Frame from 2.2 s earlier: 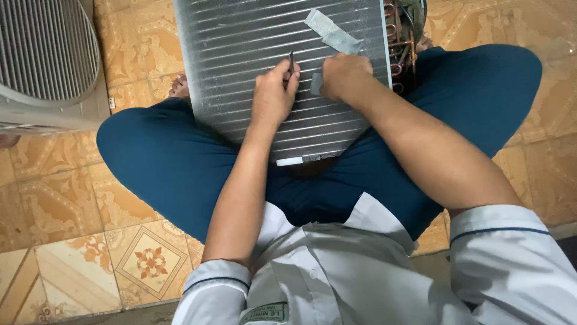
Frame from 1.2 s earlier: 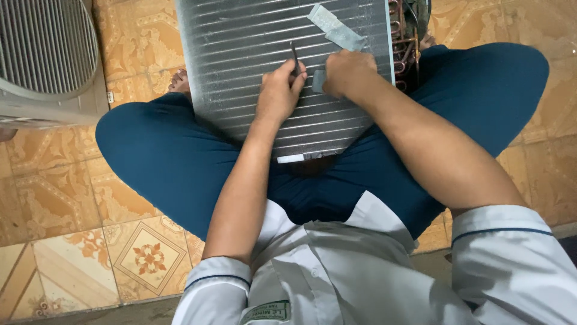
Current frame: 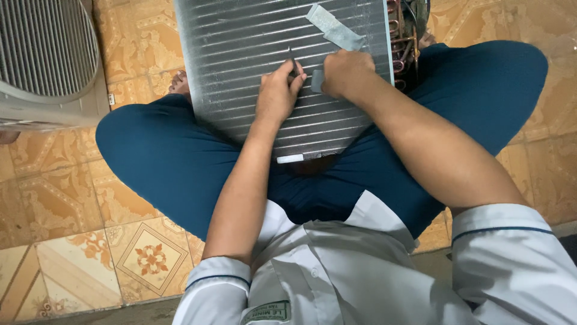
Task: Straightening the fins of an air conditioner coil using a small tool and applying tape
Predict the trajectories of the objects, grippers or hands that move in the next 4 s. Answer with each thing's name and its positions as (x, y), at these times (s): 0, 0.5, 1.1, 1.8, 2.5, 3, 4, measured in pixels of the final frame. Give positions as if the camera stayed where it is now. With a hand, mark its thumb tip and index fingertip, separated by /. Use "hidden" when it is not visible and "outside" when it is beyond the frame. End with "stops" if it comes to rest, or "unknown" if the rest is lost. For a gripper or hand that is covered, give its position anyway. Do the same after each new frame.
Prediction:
left hand: (302, 76)/(301, 75) (301, 78)/(300, 75) (299, 82)/(302, 71) (296, 84)/(301, 67) (298, 85)/(302, 66) (299, 84)/(303, 68) (303, 76)/(303, 61)

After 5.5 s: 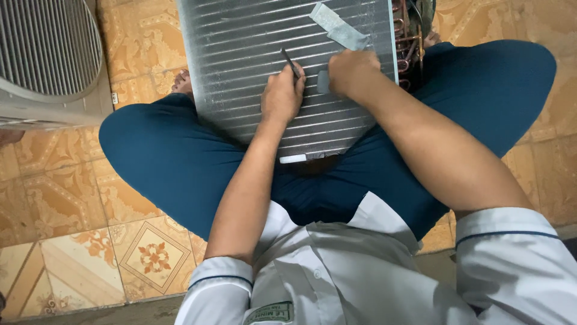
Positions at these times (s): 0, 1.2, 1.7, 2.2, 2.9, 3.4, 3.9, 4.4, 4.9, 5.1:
right hand: (340, 79)/(345, 76) (342, 84)/(345, 78) (340, 78)/(347, 81) (340, 79)/(348, 81) (328, 80)/(340, 87) (326, 82)/(338, 88) (331, 83)/(339, 89) (329, 80)/(340, 87) (337, 87)/(339, 84) (338, 88)/(340, 81)

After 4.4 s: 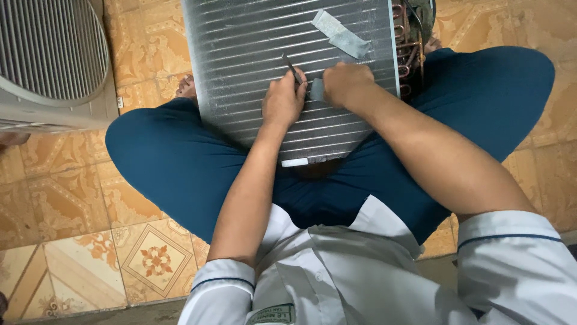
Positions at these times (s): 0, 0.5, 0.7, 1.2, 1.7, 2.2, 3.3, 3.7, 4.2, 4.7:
thin dark metal tweezers: (293, 70) (294, 71) (295, 70) (292, 69) (293, 69) (297, 72) (299, 72) (298, 76) stops

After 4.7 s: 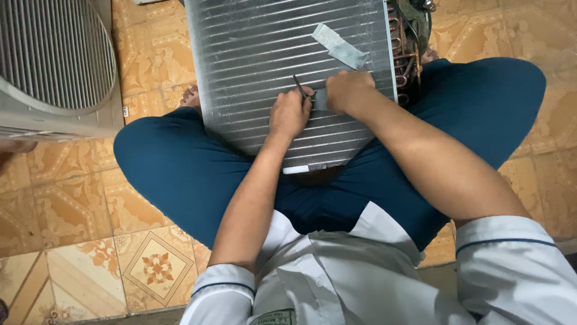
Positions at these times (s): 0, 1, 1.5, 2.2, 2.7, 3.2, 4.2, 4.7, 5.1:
right hand: (337, 98)/(345, 101) (332, 95)/(341, 97) (330, 98)/(342, 101) (328, 94)/(341, 98) (327, 99)/(339, 100) (329, 95)/(340, 97) (324, 96)/(340, 97) (326, 95)/(340, 99) (330, 96)/(342, 98)

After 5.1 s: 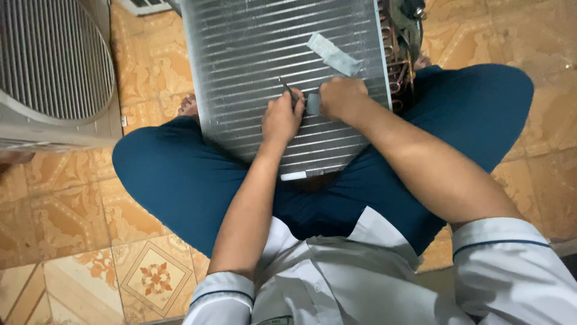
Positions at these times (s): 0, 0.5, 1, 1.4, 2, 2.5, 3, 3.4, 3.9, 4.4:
thin dark metal tweezers: (288, 90) (285, 81) (290, 77) (284, 81) (290, 80) (291, 86) (292, 86) (292, 85) (293, 85) (287, 90)
right hand: (324, 103)/(336, 104) (332, 99)/(337, 99) (339, 95)/(342, 97) (340, 96)/(343, 100) (338, 100)/(343, 101) (334, 98)/(341, 104) stops

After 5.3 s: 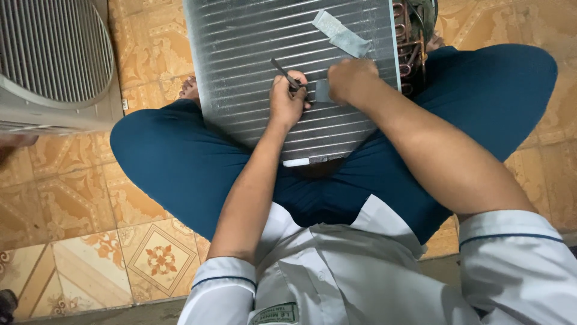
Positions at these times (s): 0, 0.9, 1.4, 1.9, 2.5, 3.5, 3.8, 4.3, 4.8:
thin dark metal tweezers: (287, 75) (288, 69) (287, 69) (288, 69) (288, 70) (288, 70) (293, 68) (296, 70) (298, 69)
left hand: (301, 91)/(305, 83) (302, 89)/(305, 75) (307, 87)/(306, 76) (307, 85)/(306, 78) (306, 82)/(306, 75) (307, 84)/(307, 69) (309, 87)/(311, 69) (311, 88)/(313, 75) (311, 86)/(313, 75)
right hand: (342, 94)/(346, 87) (338, 88)/(341, 82) (326, 85)/(341, 87) (332, 90)/(345, 92) (336, 90)/(345, 94) (337, 84)/(348, 84) (335, 83)/(346, 83) (336, 85)/(347, 88) (332, 86)/(345, 88)

